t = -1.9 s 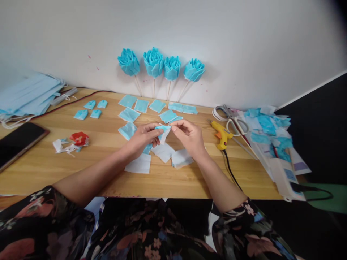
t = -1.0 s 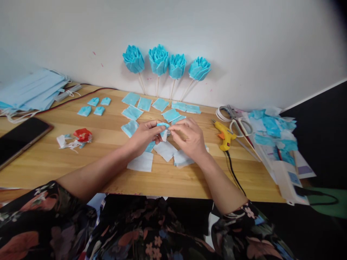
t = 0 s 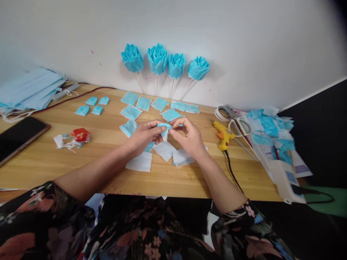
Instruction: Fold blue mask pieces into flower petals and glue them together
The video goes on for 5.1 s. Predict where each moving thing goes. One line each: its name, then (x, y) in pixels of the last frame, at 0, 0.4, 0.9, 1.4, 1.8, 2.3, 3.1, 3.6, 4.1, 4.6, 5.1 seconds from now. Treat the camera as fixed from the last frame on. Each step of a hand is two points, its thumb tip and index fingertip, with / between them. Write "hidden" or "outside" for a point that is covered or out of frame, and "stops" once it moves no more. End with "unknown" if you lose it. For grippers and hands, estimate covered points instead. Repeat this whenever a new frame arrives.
left hand: (169, 128)/(166, 131) (168, 128)/(167, 130) (169, 128)/(168, 130) (169, 130)/(168, 132) (165, 122)/(161, 127) (166, 123)/(162, 129) (167, 125)/(164, 130) (165, 121)/(162, 127) (167, 123)/(164, 128) stops
right hand: (170, 130)/(173, 128) (170, 131)/(170, 121) (170, 131)/(168, 122) (171, 132)/(169, 123) (177, 126)/(175, 115) (166, 134)/(163, 135) (169, 128)/(170, 129) (166, 135)/(168, 123) (167, 132)/(163, 133) (168, 129)/(170, 130) (168, 129)/(172, 125)

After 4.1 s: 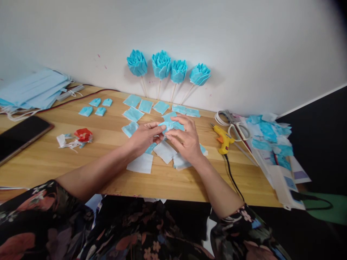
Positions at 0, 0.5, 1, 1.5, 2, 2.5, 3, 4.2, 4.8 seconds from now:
folded blue mask petal: (167, 127) (168, 127) (168, 128) (169, 130) (169, 130) (169, 131) (173, 128) (168, 129) (169, 134)
left hand: (169, 126)/(165, 131) (170, 127)/(166, 132) (170, 128)/(167, 133) (171, 132)/(171, 129) (170, 130)/(165, 134) (171, 132)/(165, 137) (173, 135)/(170, 135) (170, 132)/(163, 135) (170, 136)/(165, 138)
right hand: (168, 134)/(165, 135) (169, 132)/(171, 133) (170, 131)/(174, 128) (171, 131)/(171, 121) (171, 132)/(169, 123) (169, 133)/(168, 123) (174, 129)/(173, 120) (170, 132)/(168, 121) (175, 127)/(171, 130)

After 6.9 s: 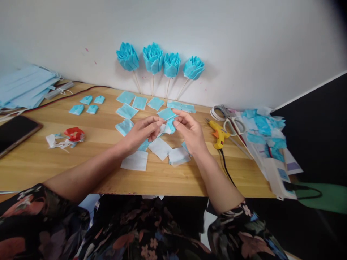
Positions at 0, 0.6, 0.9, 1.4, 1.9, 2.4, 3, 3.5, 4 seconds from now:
left hand: (164, 124)/(165, 126) (167, 131)/(160, 136) (168, 133)/(161, 137) (166, 127)/(162, 133) (167, 129)/(162, 131) (165, 129)/(161, 133) (167, 127)/(162, 133) (165, 134)/(165, 133) (167, 136)/(163, 136)
right hand: (173, 122)/(171, 112) (178, 117)/(170, 113) (173, 121)/(171, 113) (169, 124)/(168, 114) stops

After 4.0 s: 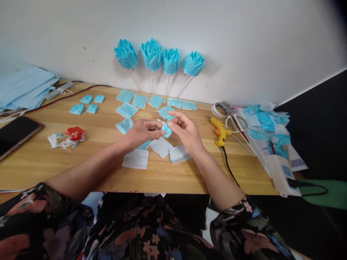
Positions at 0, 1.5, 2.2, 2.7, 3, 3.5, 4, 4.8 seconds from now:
folded blue mask petal: (166, 129) (164, 123) (164, 123) (166, 128) stops
left hand: (167, 134)/(163, 134) (167, 129)/(162, 127) (161, 123)/(158, 125) (165, 129)/(160, 130) (164, 123)/(163, 127) (166, 127)/(161, 131) stops
right hand: (168, 123)/(167, 113) (169, 123)/(170, 128) (172, 120)/(168, 125) (169, 123)/(166, 117) (171, 122)/(167, 116) (173, 118)/(166, 117) (167, 124)/(165, 118) (165, 127)/(163, 116)

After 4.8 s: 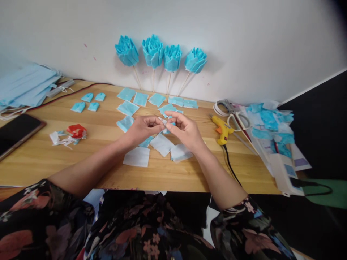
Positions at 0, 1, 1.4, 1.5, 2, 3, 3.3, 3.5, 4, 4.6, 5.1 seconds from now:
folded blue mask petal: (167, 126) (166, 116) (167, 116) (167, 117) (165, 117) (170, 120) (181, 113) (171, 119) (164, 126) (150, 111) (133, 111)
left hand: (167, 127)/(163, 130) (161, 117)/(155, 125) (162, 113)/(155, 128) (164, 117)/(157, 130) (166, 123)/(155, 131) (162, 122)/(163, 125) (146, 106)/(149, 101) (154, 110)/(157, 108) (164, 120)/(163, 123) (150, 103)/(146, 107) unknown
right hand: (166, 124)/(164, 114) (174, 116)/(169, 121) (171, 119)/(171, 123) (171, 118)/(171, 123) (176, 114)/(169, 120) (176, 115)/(174, 112) (185, 109)/(182, 108) (178, 114)/(176, 110) (167, 122)/(165, 115) (179, 114)/(175, 112) (180, 114)/(176, 111)

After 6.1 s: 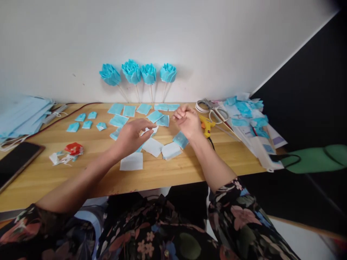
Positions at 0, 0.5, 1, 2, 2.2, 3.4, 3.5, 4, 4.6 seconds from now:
white and blue mask square: (151, 131) (151, 131) (151, 131) (151, 131) (151, 131) (177, 102) (178, 102) (173, 109) (176, 110)
white mask rectangle: (131, 162) (131, 162) (131, 162) (131, 162) (140, 160) (149, 157) stops
blue mask square: (115, 134) (115, 134) (115, 134) (115, 134) (115, 134) (115, 134) (127, 134) (144, 126) (144, 126)
blue mask square: (119, 121) (119, 121) (119, 121) (119, 121) (119, 121) (119, 121) (119, 121) (128, 122) (130, 115)
left hand: (153, 130)/(157, 129) (137, 150)/(141, 148) (150, 155)/(151, 160) (125, 171)/(129, 166) (135, 168)/(138, 163) (125, 148)/(128, 140) (134, 145)/(138, 138) (128, 125)/(131, 118) (122, 112)/(126, 108)
right hand: (179, 112)/(183, 113) (167, 112)/(164, 125) (149, 153)/(159, 162) (178, 162)/(170, 155) (177, 153)/(170, 150) (184, 98)/(186, 99) (185, 100)/(186, 100) (180, 104)/(181, 105) (182, 107)/(184, 107)

